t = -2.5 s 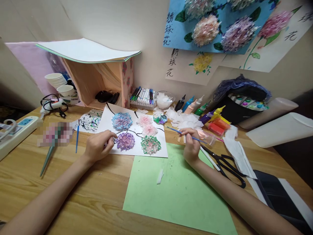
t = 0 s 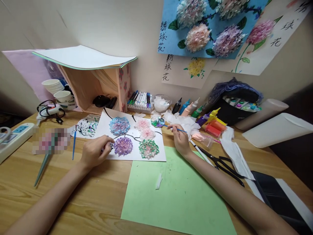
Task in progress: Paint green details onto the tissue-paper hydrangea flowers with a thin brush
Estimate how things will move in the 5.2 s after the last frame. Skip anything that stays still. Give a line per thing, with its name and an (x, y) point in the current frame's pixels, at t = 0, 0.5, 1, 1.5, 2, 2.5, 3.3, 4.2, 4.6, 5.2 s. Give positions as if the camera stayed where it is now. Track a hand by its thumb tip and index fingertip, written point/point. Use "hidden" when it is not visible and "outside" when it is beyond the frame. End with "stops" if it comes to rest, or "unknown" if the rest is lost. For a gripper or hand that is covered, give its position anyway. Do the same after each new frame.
thin blue paintbrush: (174, 129) (174, 128) (174, 128) (176, 127) (175, 128) (177, 131) (178, 161) (178, 160) (177, 159) (175, 157)
right hand: (175, 127)/(168, 129) (173, 126)/(168, 129) (173, 126)/(167, 129) (176, 125)/(169, 128) (175, 126)/(169, 127) (180, 131)/(173, 130) (176, 160)/(169, 162) (175, 159)/(169, 160) stops

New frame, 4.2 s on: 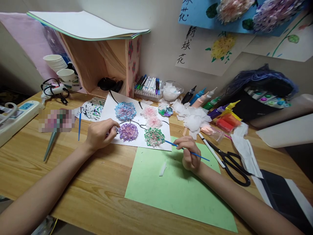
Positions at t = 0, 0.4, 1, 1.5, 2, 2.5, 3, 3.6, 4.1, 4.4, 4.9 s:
thin blue paintbrush: (186, 150) (186, 149) (183, 148) (188, 149) (183, 116) stops
right hand: (183, 149)/(176, 150) (182, 148)/(175, 148) (182, 148)/(175, 148) (186, 147)/(178, 147) (184, 114)/(177, 117) stops

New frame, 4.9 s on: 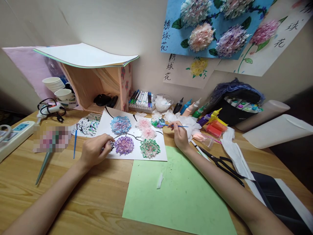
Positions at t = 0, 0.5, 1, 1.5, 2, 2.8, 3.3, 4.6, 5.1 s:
thin blue paintbrush: (175, 126) (177, 126) (183, 159) (181, 162) (180, 163) (180, 161) (180, 160) (175, 126) (174, 127)
right hand: (175, 123)/(169, 127) (179, 124)/(173, 126) (184, 159)/(176, 162) (179, 160)/(172, 162) (177, 161)/(170, 162) (177, 160)/(170, 160) (179, 159)/(172, 158) (174, 124)/(167, 127) (173, 125)/(167, 128)

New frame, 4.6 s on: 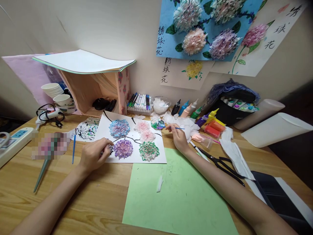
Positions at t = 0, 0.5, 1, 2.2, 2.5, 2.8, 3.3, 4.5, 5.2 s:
thin blue paintbrush: (173, 128) (173, 129) (173, 129) (180, 149) (180, 149) (180, 149) (180, 149) (181, 168) (180, 169)
right hand: (172, 125)/(165, 129) (171, 127)/(166, 131) (173, 127)/(167, 131) (184, 144)/(180, 149) (184, 144)/(180, 148) (184, 144)/(180, 149) (184, 144)/(179, 149) (180, 168)/(171, 168) (180, 169)/(171, 168)

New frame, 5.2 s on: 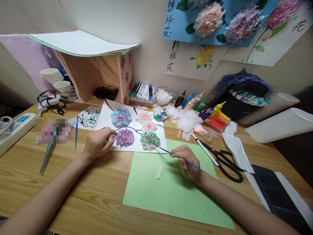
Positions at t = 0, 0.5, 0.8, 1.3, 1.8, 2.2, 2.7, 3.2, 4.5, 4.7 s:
thin blue paintbrush: (181, 159) (180, 160) (179, 158) (173, 108) (171, 111) (170, 110) (171, 110) (171, 109) (177, 148) (180, 150)
right hand: (181, 159)/(172, 158) (180, 160)/(172, 158) (183, 162)/(174, 160) (174, 104)/(169, 111) (170, 109)/(166, 115) (171, 108)/(166, 114) (171, 107)/(166, 113) (172, 106)/(167, 113) (178, 145)/(173, 150) (179, 148)/(172, 151)

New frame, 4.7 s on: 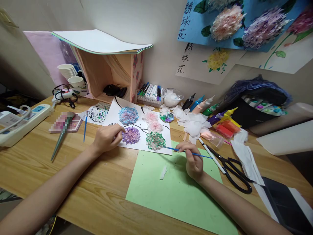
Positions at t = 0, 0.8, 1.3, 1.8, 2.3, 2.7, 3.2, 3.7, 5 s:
thin blue paintbrush: (186, 152) (189, 152) (190, 118) (179, 113) (183, 113) (195, 150) (183, 146) (184, 143) (178, 109)
left hand: (120, 131)/(124, 134) (120, 131)/(124, 134) (125, 137)/(130, 139) (135, 154)/(140, 158) (137, 155)/(144, 157) (139, 156)/(147, 155) stops
right hand: (185, 149)/(178, 153) (185, 152)/(178, 153) (193, 116)/(185, 122) (174, 110)/(171, 116) (180, 111)/(176, 116) (195, 148)/(187, 152) (186, 143)/(178, 149) (186, 139)/(180, 145) (175, 105)/(171, 112)

